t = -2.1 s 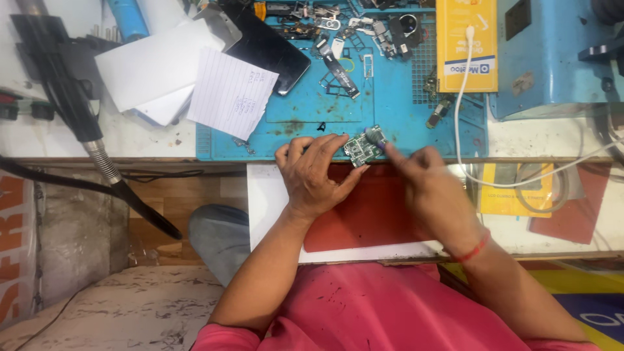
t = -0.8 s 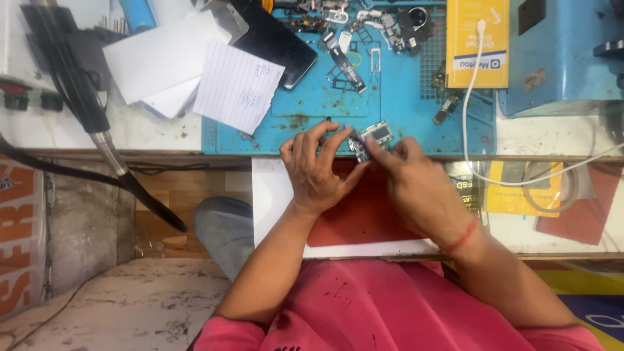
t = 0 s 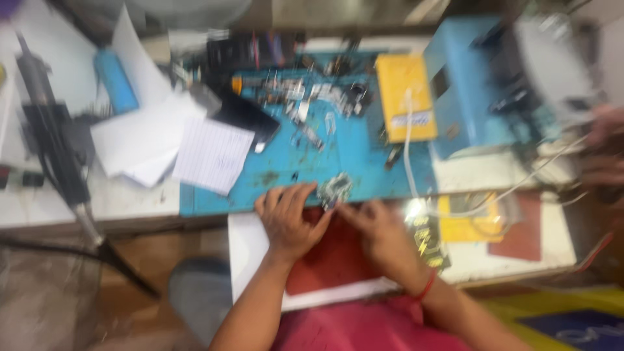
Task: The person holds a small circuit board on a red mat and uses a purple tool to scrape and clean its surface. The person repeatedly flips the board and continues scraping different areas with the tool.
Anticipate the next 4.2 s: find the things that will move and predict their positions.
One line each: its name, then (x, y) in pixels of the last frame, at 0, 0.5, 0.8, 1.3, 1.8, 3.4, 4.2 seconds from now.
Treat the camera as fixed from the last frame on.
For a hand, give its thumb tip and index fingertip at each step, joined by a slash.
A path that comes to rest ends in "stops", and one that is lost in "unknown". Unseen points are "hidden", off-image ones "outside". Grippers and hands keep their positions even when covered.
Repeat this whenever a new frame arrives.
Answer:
small green circuit board: (334, 190) (330, 203) (336, 174) (334, 182) (330, 180) (326, 176) (332, 178)
purple cleaning brush: (336, 203) (339, 203) (352, 171) (354, 173) (344, 189) (344, 168) (556, 135)
left hand: (332, 211)/(313, 185) (332, 217)/(314, 191) (335, 194)/(315, 170) (337, 198)/(316, 174) stops
right hand: (366, 230)/(335, 204) (364, 226)/(341, 202) (378, 200)/(357, 175) (377, 198)/(359, 174) (376, 215)/(348, 187) (364, 203)/(349, 180) (556, 127)/(517, 107)

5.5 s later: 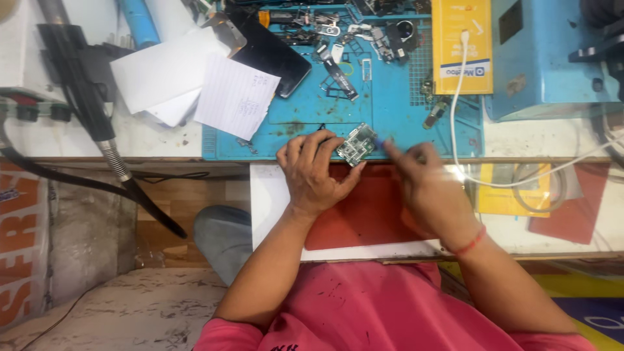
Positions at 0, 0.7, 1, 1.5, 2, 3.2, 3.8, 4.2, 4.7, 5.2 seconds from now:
small green circuit board: (358, 144) (358, 146) (359, 145) (362, 146) (360, 148) (360, 131) (357, 146) stops
purple cleaning brush: (380, 144) (372, 152) (368, 159) (377, 155) (381, 146) (379, 127) (363, 157) (377, 139) (376, 147) (378, 146)
left hand: (361, 163)/(341, 140) (358, 162)/(341, 140) (361, 163)/(344, 138) (363, 165)/(345, 137) (361, 165)/(342, 136) (363, 151)/(338, 125) (358, 162)/(338, 134) (359, 161)/(336, 134) (360, 162)/(335, 144) (362, 163)/(335, 144)

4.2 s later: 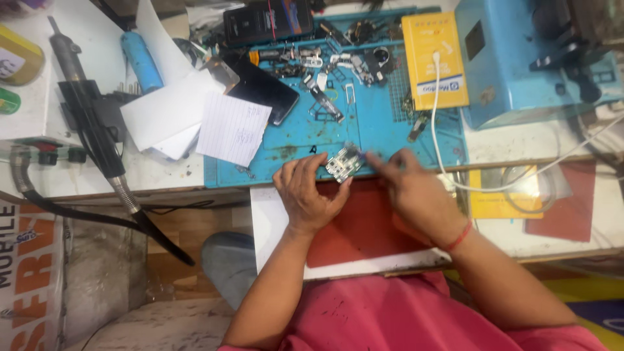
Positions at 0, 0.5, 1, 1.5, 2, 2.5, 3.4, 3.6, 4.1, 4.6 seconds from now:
purple cleaning brush: (364, 155) (364, 162) (365, 161) (360, 159) (363, 158) (363, 160) (352, 176) (351, 177) (351, 172) (353, 172)
right hand: (390, 185)/(366, 159) (391, 193)/(367, 167) (390, 193)/(368, 168) (386, 192)/(362, 169) (390, 193)/(366, 168) (387, 192)/(367, 168) (389, 194)/(363, 169) (386, 191)/(361, 168) (375, 185)/(358, 164) (383, 184)/(364, 162)

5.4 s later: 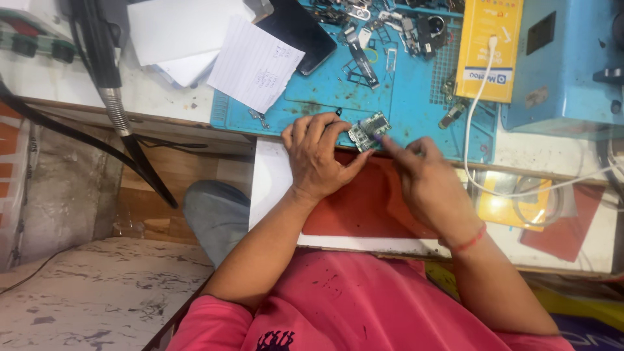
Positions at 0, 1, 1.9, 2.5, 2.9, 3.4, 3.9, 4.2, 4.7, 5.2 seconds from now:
purple cleaning brush: (378, 137) (396, 128) (373, 153) (386, 134) (378, 150) (374, 146) (372, 151) (381, 137) (394, 128) (388, 130)
right hand: (401, 163)/(384, 137) (410, 163)/(397, 137) (404, 174)/(387, 146) (398, 171)/(387, 146) (406, 171)/(388, 143) (406, 170)/(387, 143) (395, 171)/(385, 146) (401, 167)/(385, 142) (408, 164)/(394, 137) (408, 168)/(391, 142)

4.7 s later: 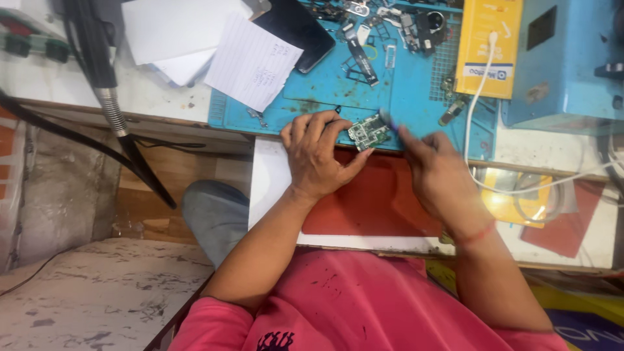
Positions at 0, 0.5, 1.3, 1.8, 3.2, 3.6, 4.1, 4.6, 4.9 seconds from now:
small green circuit board: (370, 132) (365, 133) (368, 133) (368, 127) (373, 133) (364, 135) (361, 132) (361, 137) (358, 138)
purple cleaning brush: (394, 127) (387, 129) (393, 142) (397, 128) (355, 184) (343, 152) (344, 146) (357, 157) (352, 156)
left hand: (369, 152)/(347, 128) (368, 152)/(345, 127) (368, 150)/(347, 125) (367, 149)/(346, 122) (336, 209)/(345, 179) (324, 196)/(335, 160) (326, 175)/(337, 144) (325, 177)/(340, 146) (319, 182)/(334, 147)
right hand: (409, 162)/(394, 135) (409, 167)/(391, 141) (412, 164)/(398, 137) (408, 165)/(395, 139) (391, 173)/(385, 146) (373, 154)/(384, 122) stops

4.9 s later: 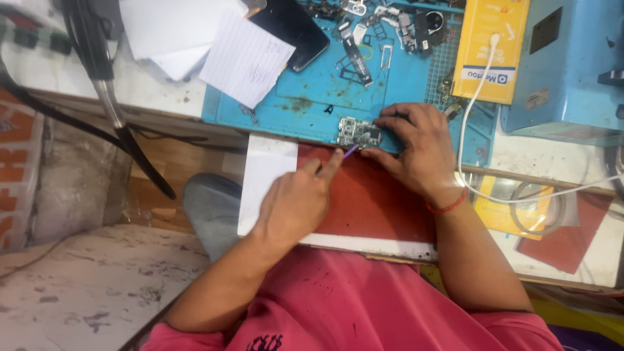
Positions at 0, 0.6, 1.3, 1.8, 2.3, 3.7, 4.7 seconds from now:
purple cleaning brush: (351, 151) (343, 136) (362, 144) (341, 134) (345, 141) (347, 141) (342, 143)
left hand: (316, 176)/(334, 141) (319, 176)/(335, 144) (333, 181)/(352, 146) (319, 179)/(337, 144) (320, 175)/(335, 146) (319, 168)/(336, 141) (313, 176)/(326, 138)

